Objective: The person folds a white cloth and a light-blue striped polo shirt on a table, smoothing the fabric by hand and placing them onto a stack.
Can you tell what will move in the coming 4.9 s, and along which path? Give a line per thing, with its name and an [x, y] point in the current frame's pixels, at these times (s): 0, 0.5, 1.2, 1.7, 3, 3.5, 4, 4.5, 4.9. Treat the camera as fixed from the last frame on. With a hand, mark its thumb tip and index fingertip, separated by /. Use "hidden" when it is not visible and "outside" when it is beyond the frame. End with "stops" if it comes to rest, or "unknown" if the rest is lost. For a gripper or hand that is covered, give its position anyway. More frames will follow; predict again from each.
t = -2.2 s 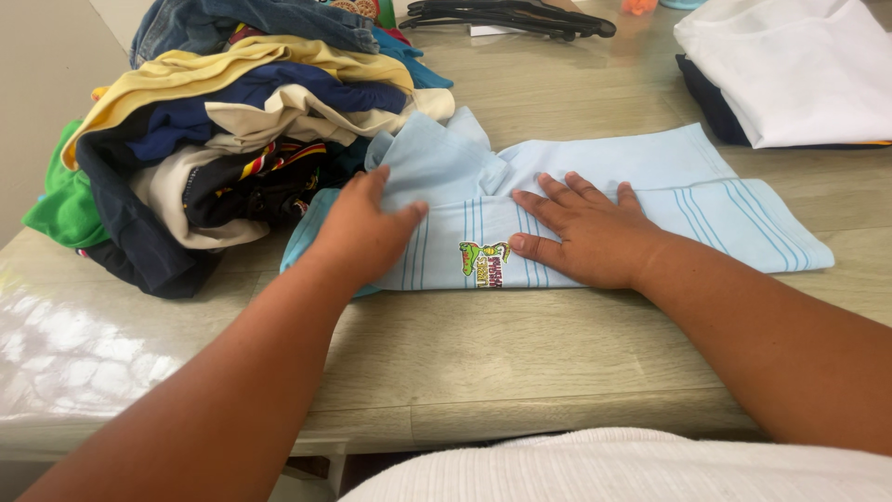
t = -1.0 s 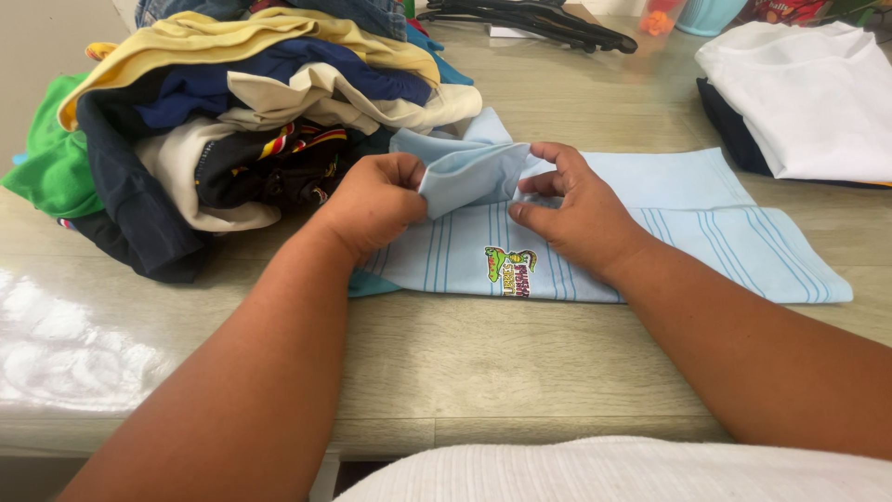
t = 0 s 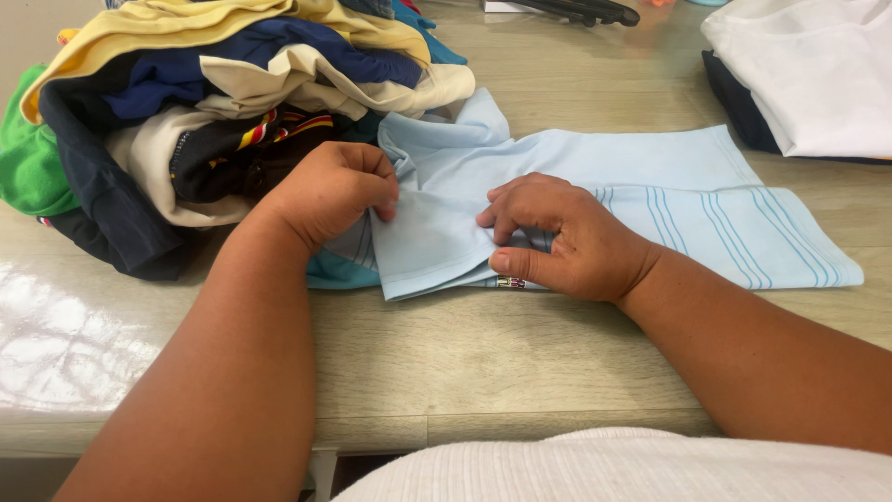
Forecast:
light-blue striped polo shirt: [571, 209] [576, 210] [579, 211] [577, 211] [591, 235] [589, 236] [573, 235] stops
left hand: [385, 200]/[396, 201] [402, 189]/[360, 199] [388, 184]/[363, 183] [477, 202]/[473, 186] [405, 135]/[394, 137] [365, 171]/[361, 135] [556, 241]/[560, 202] [545, 233]/[528, 178] [528, 233]/[519, 176]
right hand: [498, 271]/[506, 244] [499, 263]/[501, 245] [498, 254]/[497, 231] [479, 250]/[480, 199] [574, 225]/[588, 179] unknown

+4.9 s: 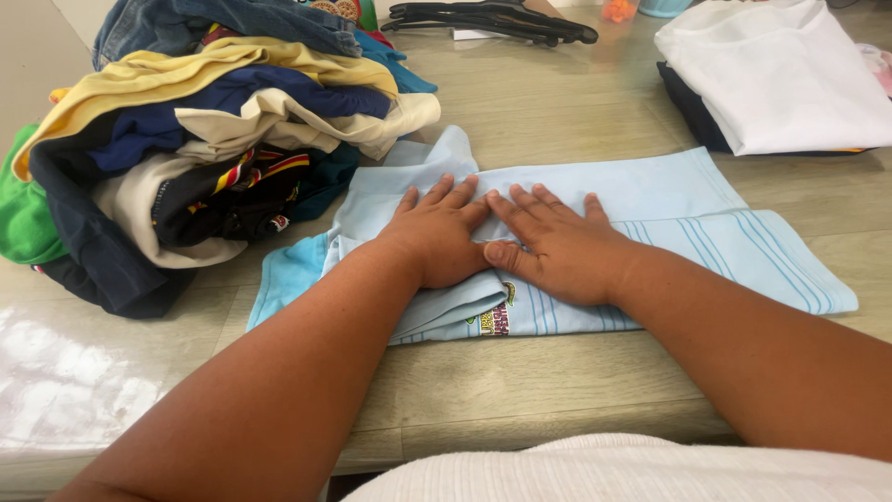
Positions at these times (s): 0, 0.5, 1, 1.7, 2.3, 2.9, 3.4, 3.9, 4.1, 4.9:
light-blue striped polo shirt: [555, 248] [546, 245] [544, 248] [542, 251] [535, 244] [527, 237] [529, 234] [528, 234] [539, 234] [570, 237]
left hand: [506, 251]/[495, 196] [494, 240]/[462, 192] [403, 206]/[395, 189] [413, 213]/[398, 200] [377, 234]/[388, 224] [537, 252]/[534, 228] [535, 249]/[525, 237] [531, 253]/[526, 248] [540, 257]/[533, 248] [496, 225]/[473, 168]
right hand: [487, 255]/[494, 197] [560, 225]/[570, 179] [612, 190]/[614, 179] [611, 201]/[625, 194] [670, 205]/[684, 197] [650, 222]/[657, 209] [715, 225]/[721, 221] [547, 242]/[550, 195] [574, 229]/[590, 184] [625, 227]/[647, 186]

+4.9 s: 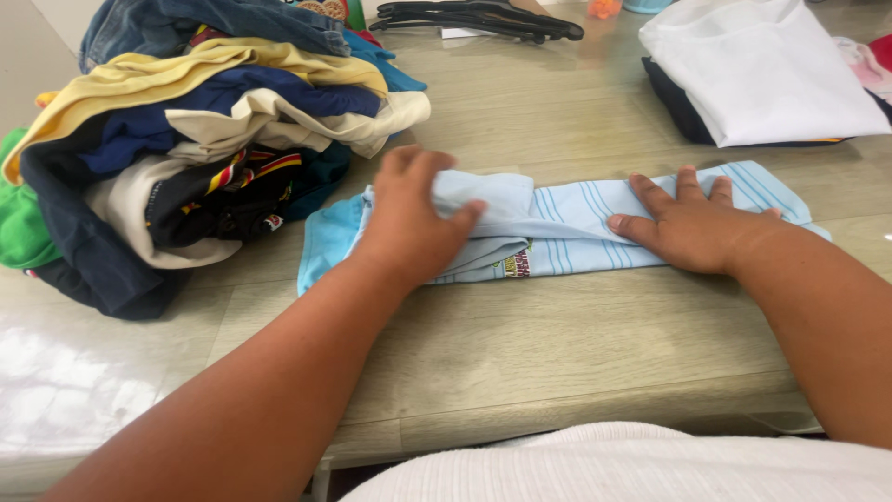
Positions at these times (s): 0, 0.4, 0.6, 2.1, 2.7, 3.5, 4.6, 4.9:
left hand: [483, 220]/[460, 163] [433, 187]/[415, 160] [433, 192]/[418, 160] [393, 210]/[398, 195] [394, 231]/[389, 193] [347, 203]/[360, 173] [420, 160]/[423, 136] [534, 239]/[514, 183]
right hand: [612, 219]/[633, 178] [533, 220]/[518, 192] [527, 197]/[520, 191] [512, 245]/[488, 229] [505, 265]/[482, 239] [503, 229]/[501, 204] [495, 249]/[506, 203] [499, 256]/[501, 196]

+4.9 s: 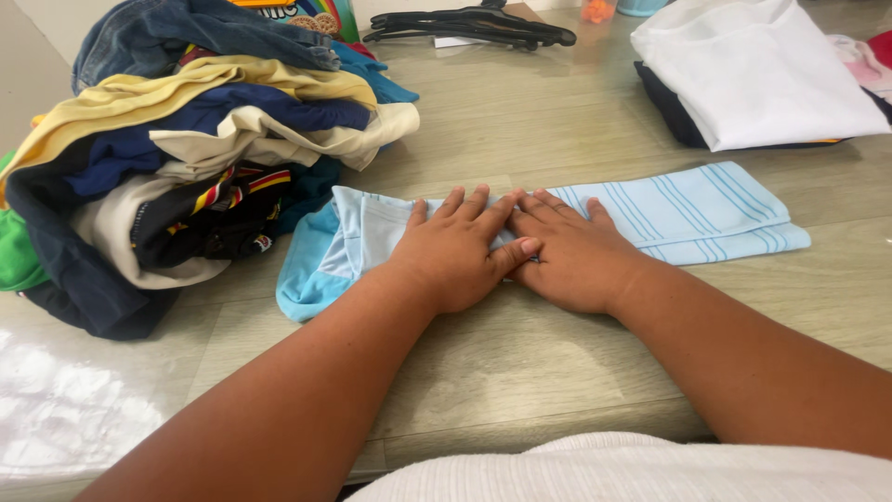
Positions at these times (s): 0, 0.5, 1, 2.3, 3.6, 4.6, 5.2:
light-blue striped polo shirt: [544, 234] [546, 237] [513, 232] [610, 222] [572, 236] [521, 239] [523, 231]
left hand: [535, 248]/[515, 192] [532, 254]/[516, 210] [482, 249]/[477, 214] [604, 244]/[586, 202] [387, 179]/[448, 206] [441, 228]/[419, 199] [523, 211]/[496, 152]
right hand: [501, 265]/[503, 205] [575, 246]/[565, 205] [638, 209]/[660, 181] [808, 94]/[766, 86] [628, 148]/[605, 150] [465, 264]/[453, 214] [486, 258]/[482, 205]

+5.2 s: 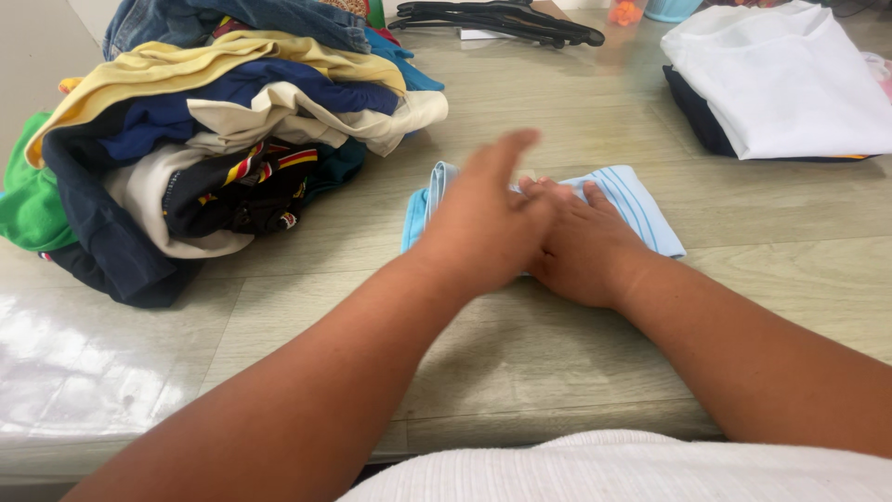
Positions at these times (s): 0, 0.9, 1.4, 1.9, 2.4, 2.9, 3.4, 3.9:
light-blue striped polo shirt: [546, 223] [546, 224] [554, 229] [574, 189] [508, 185] [518, 254] [519, 251] [514, 248]
left hand: [552, 201]/[527, 140] [564, 219]/[523, 183] [539, 233]/[495, 225] [497, 148]/[523, 205] [482, 125]/[496, 126] [510, 157]/[476, 126] [555, 229]/[504, 182] [509, 228]/[462, 175]
right hand: [507, 247]/[505, 194] [531, 240]/[535, 186] [579, 202]/[631, 164] [591, 123]/[594, 111] [538, 287]/[497, 262] [499, 267]/[496, 243] [505, 287]/[495, 205] [508, 247]/[523, 193]

